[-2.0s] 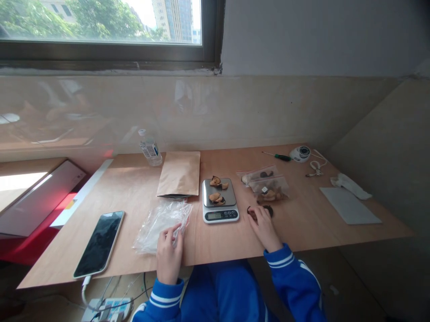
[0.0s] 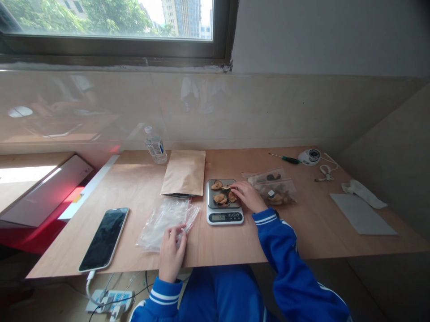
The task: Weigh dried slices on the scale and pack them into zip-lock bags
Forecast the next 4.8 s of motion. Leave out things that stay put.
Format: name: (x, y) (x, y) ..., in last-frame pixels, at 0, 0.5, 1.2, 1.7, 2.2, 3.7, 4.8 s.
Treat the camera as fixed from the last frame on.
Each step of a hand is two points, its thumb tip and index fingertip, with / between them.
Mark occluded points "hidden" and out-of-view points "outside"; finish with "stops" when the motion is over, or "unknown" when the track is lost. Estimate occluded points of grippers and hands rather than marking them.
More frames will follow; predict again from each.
dark round dried slice: (274, 215) (274, 215) (274, 215) (265, 208) (226, 188) stops
tan and black dried slice: (228, 187) (230, 187) (262, 223) stops
left hand: (185, 233)/(186, 227) (185, 232)/(186, 227) (186, 233)/(185, 227) (186, 233)/(186, 228) (185, 233)/(186, 227) (176, 239)/(178, 231) (170, 233)/(172, 224)
right hand: (233, 189)/(229, 188) (227, 186)/(226, 188) (262, 233)/(257, 221) (271, 217)/(267, 213) (231, 185)/(229, 184) (260, 228)/(252, 223) (199, 196)/(198, 188)

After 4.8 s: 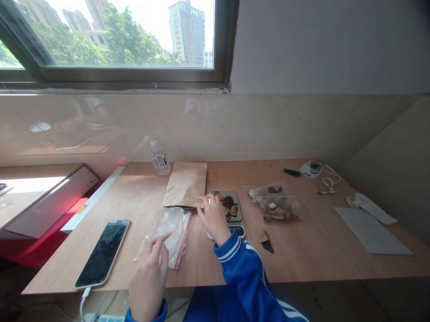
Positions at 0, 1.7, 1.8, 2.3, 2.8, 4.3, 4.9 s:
clear zip-lock bag: (168, 233) (168, 233) (168, 233) (168, 233) (168, 233) (168, 233) (207, 223)
dark narrow dried slice: hidden hidden hidden (216, 219) (214, 207) stops
left hand: (170, 247)/(172, 237) (178, 196)/(179, 189) (177, 196)/(179, 189) (174, 199)/(174, 193) (173, 212)/(173, 204) (186, 256)/(189, 249) (193, 232)/(192, 220)
right hand: (200, 208)/(199, 200) (187, 197)/(185, 188) (189, 198)/(187, 191) (221, 221)/(218, 218) (226, 213)/(221, 206) (231, 220)/(230, 218) (213, 239)/(211, 250)

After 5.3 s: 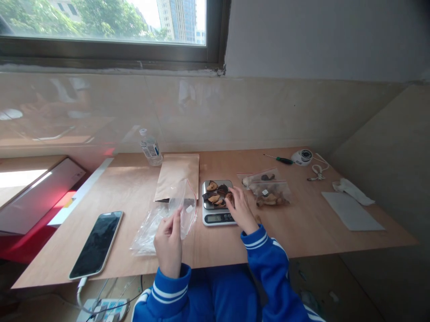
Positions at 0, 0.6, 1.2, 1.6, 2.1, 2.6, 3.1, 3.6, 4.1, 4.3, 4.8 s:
clear zip-lock bag: (181, 207) (191, 228) (195, 225) (188, 219) (193, 214) (189, 218) (190, 218) (193, 220) (195, 218) stops
curved brown dried slice: (228, 197) (210, 194) (197, 217) (188, 214) (189, 214) (190, 214) (191, 214) hidden hidden hidden hidden
large tan dried slice: (215, 199) (215, 199) (215, 199) (215, 199) (213, 199) (212, 199) (214, 198) (199, 207) (195, 214) stops
dark narrow dried slice: (206, 197) (206, 197) (206, 197) (206, 197) (206, 197) (206, 197) (204, 204) (201, 212) (198, 221) stops
left hand: (179, 213)/(181, 208) (195, 220)/(198, 227) (183, 218)/(184, 208) (182, 215)/(187, 211) (188, 213)/(193, 211) (182, 215)/(186, 206) (182, 217)/(185, 207) (189, 216)/(189, 204) stops
right hand: (228, 198)/(228, 189) (213, 198)/(218, 197) (221, 206)/(211, 208) (221, 206)/(219, 202) (196, 212)/(198, 208) (212, 203)/(210, 194) (215, 199)/(211, 197) (201, 204)/(200, 201) (205, 194)/(197, 192) (213, 189)/(209, 185) (211, 186)/(207, 182)

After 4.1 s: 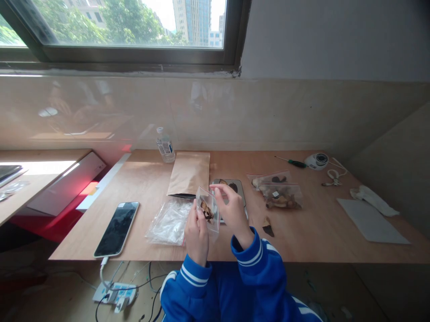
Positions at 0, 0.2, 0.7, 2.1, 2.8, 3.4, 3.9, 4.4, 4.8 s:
clear zip-lock bag: (208, 211) (207, 212) (208, 209) (211, 210) (208, 207) (226, 224) (228, 228) stops
dark round dried slice: (233, 188) hidden hidden (213, 213) hidden hidden hidden hidden hidden
orange-brown dried slice: (222, 182) (220, 185) (219, 182) (210, 206) hidden hidden hidden hidden hidden
right hand: (217, 190)/(209, 188) (223, 186)/(220, 183) (221, 184)/(218, 180) (214, 196)/(213, 185) (221, 214)/(213, 209) (252, 212)/(239, 208) (254, 220)/(250, 219) stops

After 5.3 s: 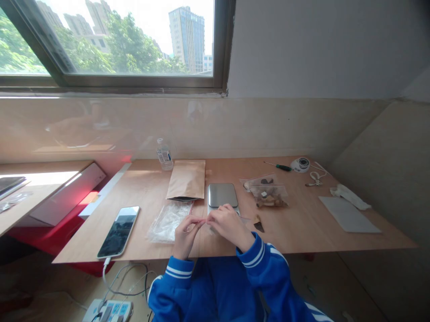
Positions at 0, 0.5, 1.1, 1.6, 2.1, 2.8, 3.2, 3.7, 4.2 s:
clear zip-lock bag: (218, 225) (219, 227) (218, 229) (216, 229) (215, 225) (221, 219) (237, 214) (274, 199) (273, 202)
left hand: (203, 223)/(204, 222) (204, 224)/(206, 223) (205, 224)/(206, 225) (205, 224)/(208, 224) (198, 221)/(201, 221) (201, 213)/(205, 215) (212, 208)/(219, 213) (195, 208)/(199, 207) (178, 199)/(182, 188)
right hand: (208, 221)/(209, 223) (214, 219)/(214, 224) (216, 219)/(218, 224) (219, 219)/(221, 223) (225, 216)/(224, 221) (237, 209)/(235, 213) (262, 198)/(259, 201) (296, 188)/(296, 192) (269, 205)/(277, 195)

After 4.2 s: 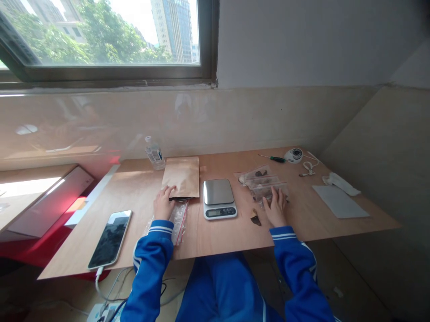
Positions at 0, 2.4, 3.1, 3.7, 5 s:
brown paper pouch: (181, 177) (185, 184) stops
small brown dried slice: hidden hidden (194, 202) (211, 190) (211, 189)

